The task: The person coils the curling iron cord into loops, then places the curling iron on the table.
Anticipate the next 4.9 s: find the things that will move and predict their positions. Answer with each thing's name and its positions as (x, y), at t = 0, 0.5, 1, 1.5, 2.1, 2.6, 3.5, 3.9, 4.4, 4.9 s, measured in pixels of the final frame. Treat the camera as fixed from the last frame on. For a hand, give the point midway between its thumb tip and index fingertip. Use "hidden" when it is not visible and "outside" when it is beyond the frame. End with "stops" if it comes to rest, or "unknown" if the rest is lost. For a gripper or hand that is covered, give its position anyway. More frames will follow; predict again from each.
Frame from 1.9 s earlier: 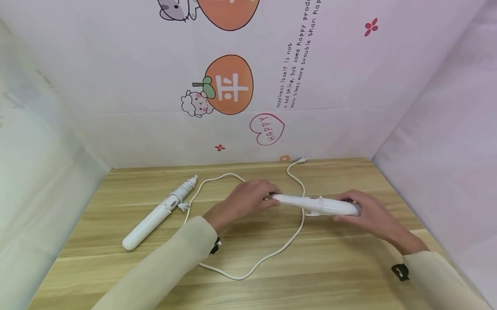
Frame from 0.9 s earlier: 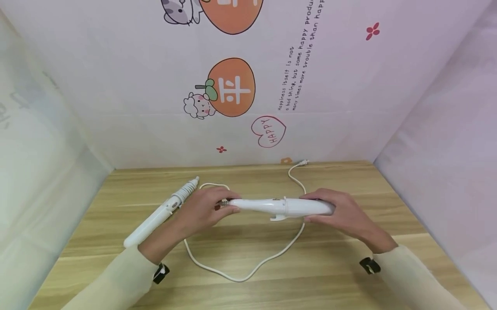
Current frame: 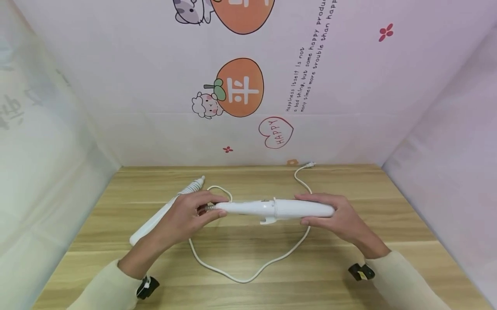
white curling iron with cord: (275, 208) (292, 197) (294, 179) (297, 184) (286, 213) (290, 205) (294, 187) (295, 188) (294, 214) (297, 216)
left hand: (232, 209) (225, 197) (235, 188) (239, 194) (240, 198) (241, 198) (245, 199) stops
right hand: (304, 209) (321, 199) (322, 186) (321, 189) (314, 211) (320, 206) (322, 194) (322, 195) (323, 213) (329, 215)

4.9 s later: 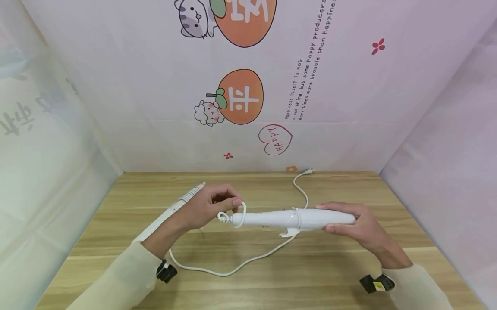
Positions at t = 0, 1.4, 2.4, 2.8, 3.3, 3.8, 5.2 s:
white curling iron with cord: (295, 219) (301, 197) (298, 227) (298, 208) (300, 202) (306, 196) (297, 227)
left hand: (245, 206) (250, 210) (251, 212) (257, 212) (251, 217) stops
right hand: (326, 218) (328, 202) (329, 224) (329, 211) (328, 206) (333, 201) (328, 226)

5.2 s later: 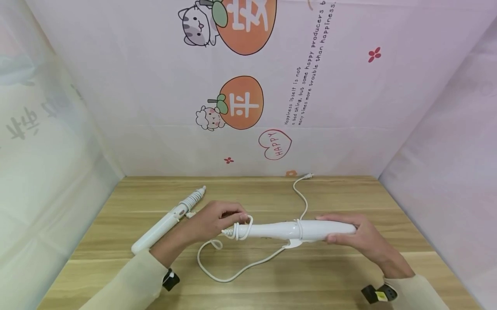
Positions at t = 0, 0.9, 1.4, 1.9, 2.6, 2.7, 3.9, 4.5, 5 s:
white curling iron with cord: (296, 230) (294, 213) (299, 203) (295, 210) (288, 232) (289, 232) (293, 204) (290, 208) (282, 227)
left hand: (252, 221) (256, 221) (251, 225) (246, 217) (244, 212) (245, 215) (250, 223) (245, 223) (239, 223)
right hand: (327, 229) (324, 216) (326, 208) (323, 213) (318, 231) (320, 231) (322, 209) (318, 212) (310, 226)

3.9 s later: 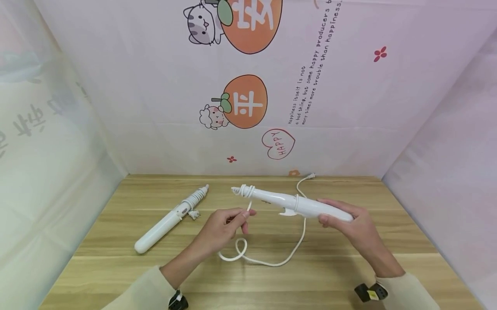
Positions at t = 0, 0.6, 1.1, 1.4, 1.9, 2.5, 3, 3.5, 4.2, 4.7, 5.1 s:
white curling iron with cord: (297, 204) (294, 208) (285, 226) (285, 234) (292, 236) (295, 221) (294, 208) (299, 201) (289, 217) (284, 230) (286, 236)
left hand: (253, 222) (248, 222) (242, 222) (244, 225) (249, 229) (254, 222) (260, 218) (262, 225) (242, 223) (239, 215) (245, 218)
right hand: (325, 209) (321, 212) (313, 226) (314, 231) (321, 233) (325, 221) (324, 211) (327, 207) (317, 219) (312, 229) (317, 233)

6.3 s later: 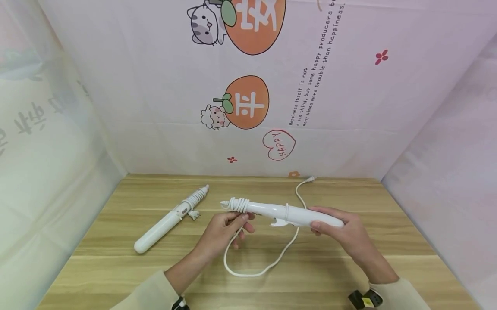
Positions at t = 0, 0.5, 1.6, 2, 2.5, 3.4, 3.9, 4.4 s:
white curling iron with cord: (287, 214) (290, 203) (280, 222) (280, 234) (282, 236) (283, 213) (290, 205) (290, 206)
left hand: (257, 218) (256, 219) (235, 218) (239, 217) (247, 224) (254, 218) (257, 222) (249, 222)
right hand: (317, 216) (318, 209) (307, 224) (308, 232) (313, 233) (313, 216) (317, 209) (315, 210)

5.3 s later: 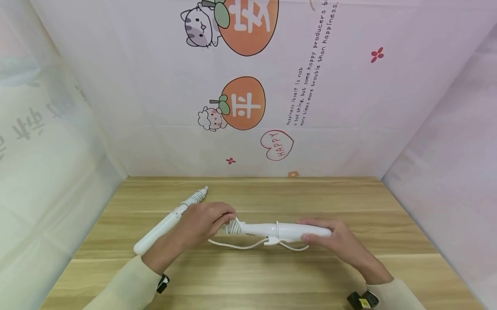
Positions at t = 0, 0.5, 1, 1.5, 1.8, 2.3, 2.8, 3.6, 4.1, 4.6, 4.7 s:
white curling iron with cord: (277, 231) (282, 237) (281, 220) (280, 209) (284, 204) (285, 205) (275, 227) (277, 243) (278, 220) (274, 200) (273, 196)
left hand: (239, 218) (246, 224) (247, 220) (254, 215) (254, 217) (246, 220) (239, 223) (242, 234) (246, 220) (244, 199) (245, 196)
right hand: (305, 230) (313, 234) (311, 221) (310, 212) (311, 208) (311, 210) (303, 227) (308, 238) (309, 220) (303, 202) (302, 199)

